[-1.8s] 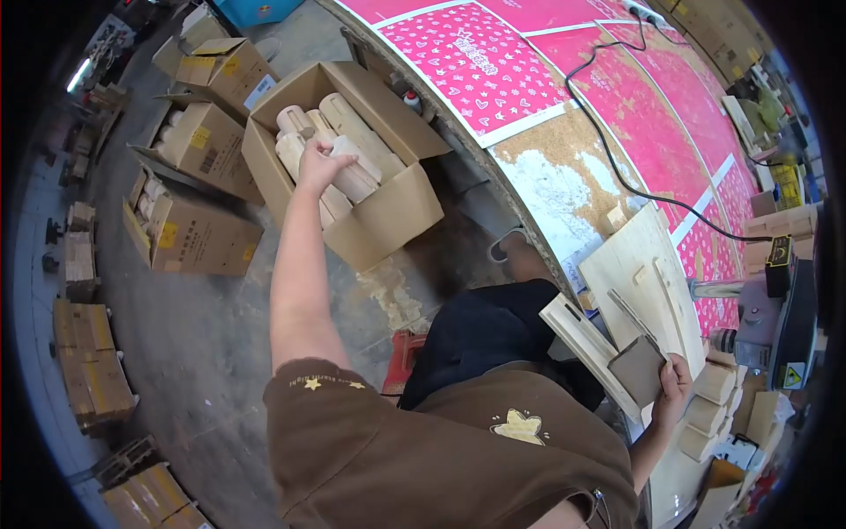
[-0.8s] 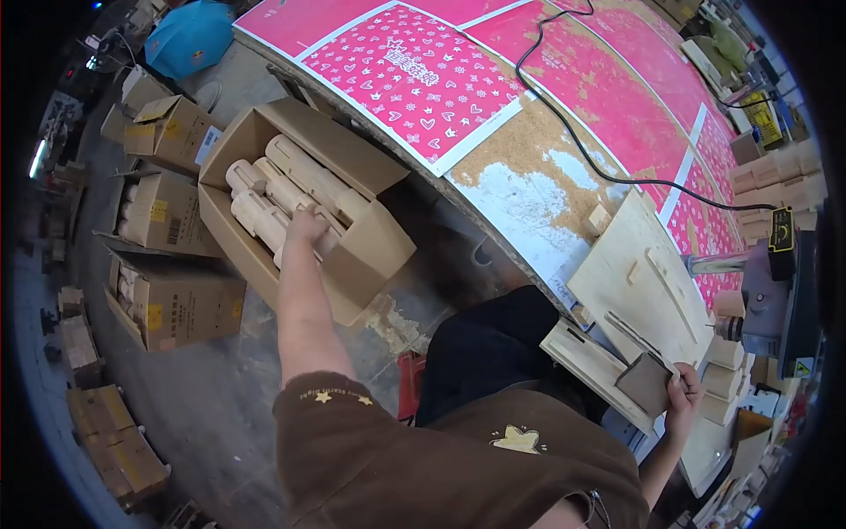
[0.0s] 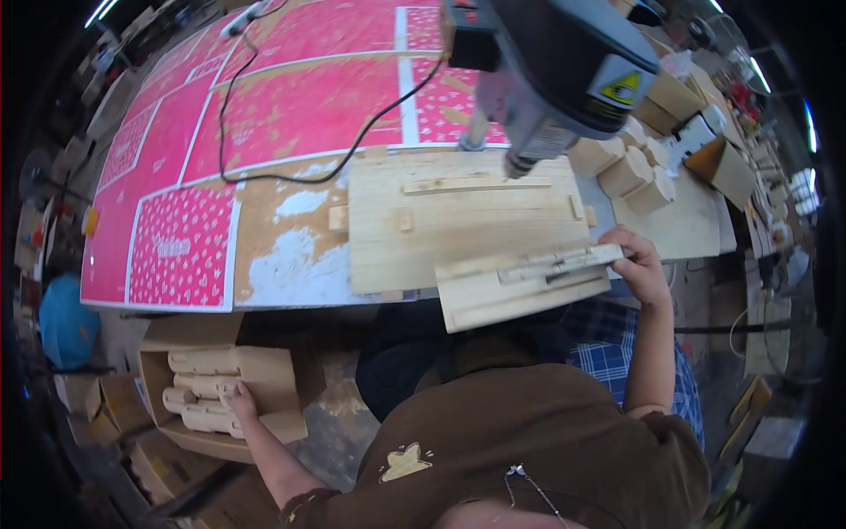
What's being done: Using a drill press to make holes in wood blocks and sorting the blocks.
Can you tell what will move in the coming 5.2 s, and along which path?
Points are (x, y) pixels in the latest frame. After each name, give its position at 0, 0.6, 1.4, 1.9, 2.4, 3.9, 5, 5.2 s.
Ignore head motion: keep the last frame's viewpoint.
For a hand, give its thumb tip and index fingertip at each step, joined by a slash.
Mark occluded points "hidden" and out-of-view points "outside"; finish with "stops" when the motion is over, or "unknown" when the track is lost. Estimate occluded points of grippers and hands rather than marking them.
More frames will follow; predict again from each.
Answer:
wooden drilling jig with metal guide: (535, 280) (563, 237) (554, 244) (554, 244) (516, 248) (501, 207) (517, 206) (515, 207)
slotted rounded wood block: (650, 192) (650, 192) (666, 222) (453, 277) (444, 252) (469, 200) (496, 199) (494, 200)
drill press lever with red knob: hidden (625, 49) (625, 49) (625, 49) (625, 49) (639, 53) (625, 40) (650, 115)
left hand: (241, 381)/(236, 382) (290, 309)/(275, 289) (539, 304)/(516, 224) (440, 280)/(400, 231) (432, 246)/(394, 224) (447, 242)/(436, 205) (474, 237)/(463, 200) (472, 240)/(461, 203)
right hand: (610, 267)/(600, 249) (585, 247)/(579, 216) (670, 261)/(693, 212) (534, 314)/(557, 222) (562, 240)/(566, 218) (632, 43)/(626, 58) (614, 24)/(605, 32) (633, 111)/(631, 126)

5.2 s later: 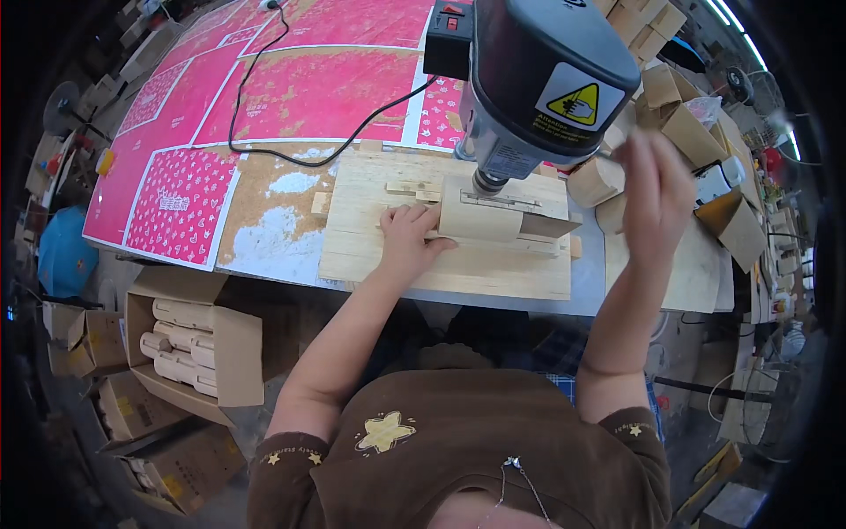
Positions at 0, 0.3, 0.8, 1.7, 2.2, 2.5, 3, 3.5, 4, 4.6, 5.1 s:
wooden drilling jig with metal guide: (502, 222) (502, 224) (499, 222) (477, 263) (489, 270) (483, 274) (482, 217) (481, 217) (481, 217) (492, 221) (502, 223)
slotted rounded wood block: (481, 212) (481, 212) (479, 211) (339, 269) (396, 264) (435, 270) (461, 207) (453, 207) (453, 207) (468, 210) (477, 212)
drill press lever with red knob: (648, 148) (562, 228) (636, 73) (635, 72) (634, 71) (634, 71) (634, 71) (643, 66) (588, 222) (646, 81) (596, 218)
left hand: (451, 246)/(446, 208) (452, 246)/(447, 211) (451, 245)/(447, 220) (318, 278)/(306, 276) (373, 246)/(366, 268) (410, 256)/(404, 272) (433, 245)/(423, 203) (421, 242)/(421, 208) (421, 243)/(418, 207) (435, 242)/(432, 208) (445, 245)/(444, 209)
right hand: (627, 141)/(623, 157) (544, 221)/(542, 213) (622, 52)/(619, 57) (539, 273)/(544, 255) (539, 274)/(540, 256) (529, 278)/(531, 259) (528, 221)/(532, 198) (649, 68)/(651, 46) (579, 217)/(574, 209) (627, 69)/(633, 88) (585, 207)/(584, 221)

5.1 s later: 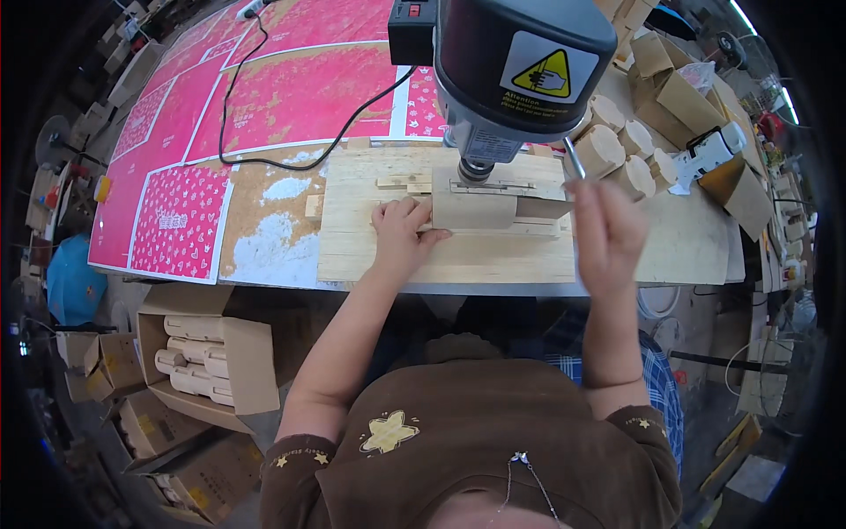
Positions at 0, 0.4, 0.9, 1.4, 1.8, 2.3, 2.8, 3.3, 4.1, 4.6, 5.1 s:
wooden drilling jig with metal guide: (500, 209) (502, 208) (498, 206) (480, 239) (481, 258) (498, 211) (470, 208) (472, 208) (503, 210) stops
slotted rounded wood block: (473, 200) (476, 200) (474, 198) (353, 234) (396, 261) (476, 205) (443, 199) (445, 199) (477, 200) stops
drill press lever with red knob: (591, 198) (573, 209) (619, 41) (619, 41) (619, 41) (619, 41) (631, 85) (639, 132) (636, 59) (619, 166) (569, 209)
left hand: (444, 236)/(438, 200) (445, 235)/(440, 200) (449, 236)/(439, 205) (340, 247)/(334, 240) (369, 250)/(359, 275) (457, 266)/(441, 213) (416, 237)/(409, 211) (416, 238)/(409, 209) (444, 232)/(436, 208) (441, 238)/(435, 202) (442, 239)/(435, 204)
right hand: (579, 186)/(579, 202) (562, 197)/(555, 198) (585, 86)/(580, 72) (529, 238)/(542, 218) (518, 252)/(529, 229) (535, 220)/(540, 190) (558, 163)/(581, 131) (625, 113)/(619, 129) (633, 42)/(617, 54) (614, 152)/(595, 155) (555, 202)/(550, 198)

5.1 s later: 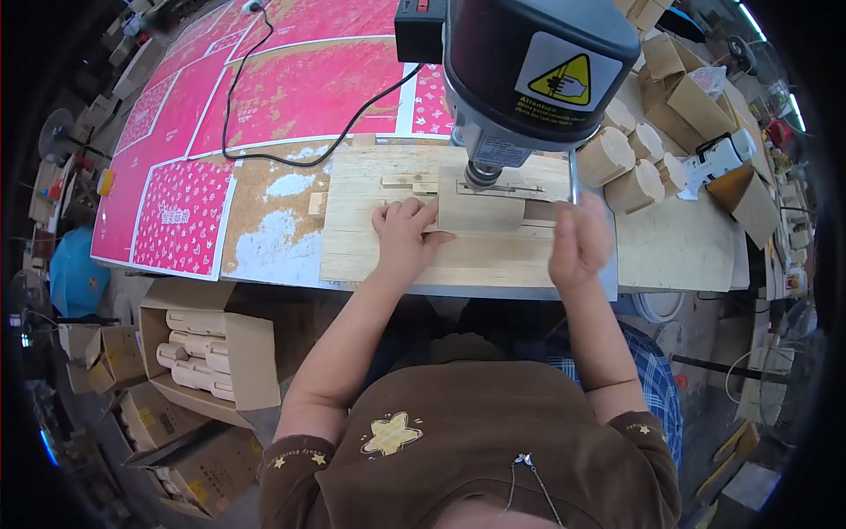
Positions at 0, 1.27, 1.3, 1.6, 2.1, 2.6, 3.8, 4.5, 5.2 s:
wooden drilling jig with metal guide: (508, 212) (479, 283) (479, 282) (494, 290) (520, 291) (559, 295) (517, 258) (524, 257) (524, 257)
slotted rounded wood block: (481, 200) (186, 312) (181, 319) (179, 346) (203, 343) (206, 348) hidden (207, 357) (207, 357)
slotted rounded wood block: (634, 188) (634, 188) (634, 188) (634, 188) (634, 188) (634, 188) (634, 188) (630, 184) (438, 267)
drill press lever with red knob: (576, 214) hidden hidden hidden hidden hidden (630, 42) stops
left hand: (446, 239)/(440, 204) (199, 317)/(190, 327) (190, 324)/(180, 335) (179, 350)/(169, 356) (207, 336)/(186, 336) (218, 337)/(209, 331) (228, 311)/(213, 303) (328, 268)/(313, 240) (413, 281)/(378, 215)
right hand: (562, 207)/(558, 203) (532, 255)/(529, 239) (533, 253)/(530, 238) (551, 260)/(548, 241) (598, 269)/(600, 238) (643, 287)/(648, 255) (568, 272)/(572, 247) (619, 181)/(647, 161) (500, 326)/(533, 238)

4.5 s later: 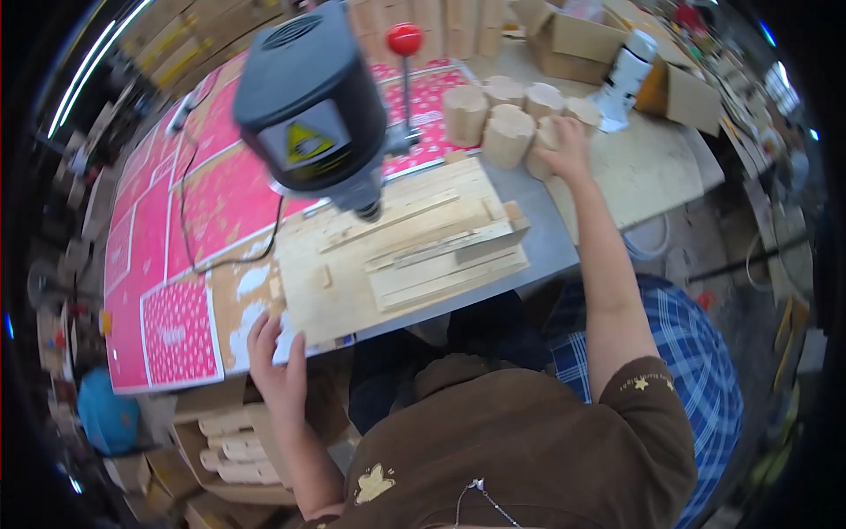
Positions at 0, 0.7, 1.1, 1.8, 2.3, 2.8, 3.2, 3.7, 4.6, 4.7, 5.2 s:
wooden drilling jig with metal guide: (447, 261) (447, 261) (442, 264) (423, 233) (415, 235) (411, 239) (413, 239) (437, 226) (434, 228) (437, 227) (428, 235)
slotted rounded wood block: (549, 147) (371, 306) (361, 294) (400, 236) (385, 239) (381, 242) (382, 240) (409, 227) (405, 230) (409, 227) (369, 251)
drill press lever with red knob: (404, 40) (404, 40) (404, 40) hidden hidden (479, 151) (465, 211) (447, 19) (473, 50) (442, 16) (460, 19)
left hand: (296, 338)/(276, 320) (347, 325)/(309, 282) (350, 307)/(318, 283) (397, 294)/(365, 261) (372, 284)/(354, 256) (371, 285)/(353, 260) (372, 284)/(355, 259) (394, 274)/(376, 245) (397, 276)/(379, 249) (403, 270)/(384, 247) (362, 286)/(348, 270)
right hand: (535, 149)/(553, 116) (437, 336)/(426, 250) (472, 250)/(475, 226) (456, 221)/(457, 195) (447, 124)/(455, 92) (441, 149)/(461, 163) (437, 214)/(437, 211) (392, 17)/(411, 31) (419, 53)/(422, 59) (396, 14)/(406, 24) (461, 223)/(463, 202)

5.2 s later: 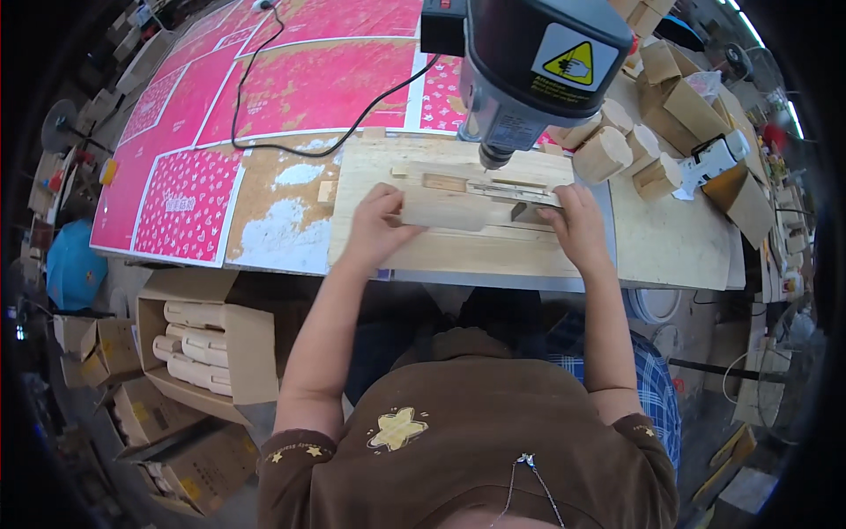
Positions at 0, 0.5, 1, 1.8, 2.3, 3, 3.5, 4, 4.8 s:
wooden drilling jig with metal guide: (505, 208) (492, 235) (511, 216) (487, 200) (487, 200) (516, 203) (515, 202) (519, 202) (505, 224)
slotted rounded wood block: (444, 196) (410, 232) (487, 209) (459, 189) (460, 189) (491, 191) (491, 191) (492, 192) (434, 209)
drill press lever with red knob: (632, 44) hidden hidden (633, 34) (580, 201) (636, 36) (599, 204) (637, 172) hidden
left hand: (425, 226)/(416, 204) (386, 213)/(381, 235) (465, 247)/(443, 208) (431, 227)/(426, 190) (432, 226)/(425, 190) (461, 227)/(454, 190) (459, 224)/(450, 185) (466, 229)/(456, 194) (413, 243)/(405, 213)
right hand: (544, 210)/(555, 194) (534, 231)/(546, 212) (540, 219)/(550, 197) (621, 20)/(607, 9) (558, 190)/(551, 186) (607, 12)/(610, 31) (578, 191)/(573, 201) (630, 164)/(614, 163) (554, 225)/(558, 204)

